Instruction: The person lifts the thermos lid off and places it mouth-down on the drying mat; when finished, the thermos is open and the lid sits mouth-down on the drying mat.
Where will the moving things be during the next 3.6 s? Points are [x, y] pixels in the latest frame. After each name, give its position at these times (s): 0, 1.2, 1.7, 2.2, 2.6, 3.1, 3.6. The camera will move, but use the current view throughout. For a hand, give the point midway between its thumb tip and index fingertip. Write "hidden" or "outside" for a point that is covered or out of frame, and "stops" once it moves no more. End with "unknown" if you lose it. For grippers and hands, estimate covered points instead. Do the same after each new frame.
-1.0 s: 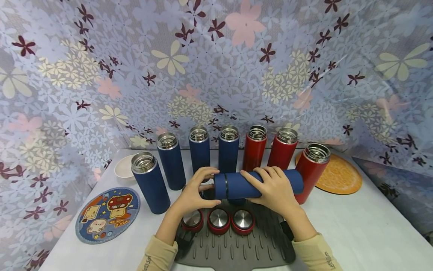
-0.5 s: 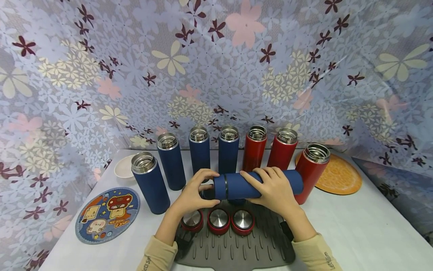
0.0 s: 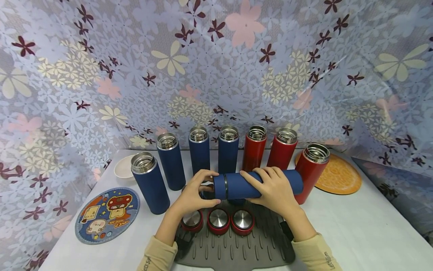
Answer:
blue thermos bottle: [265, 184] [264, 183] [270, 180] [324, 184] [328, 198] stops
blue thermos lid: [219, 187] [216, 185] [211, 184] [211, 185] [212, 187] [233, 194] [276, 225]
left hand: [224, 186] [223, 184] [218, 180] [218, 180] [219, 181] [241, 191] [283, 224]
right hand: [249, 186] [250, 185] [258, 180] [324, 175] [332, 186] stops

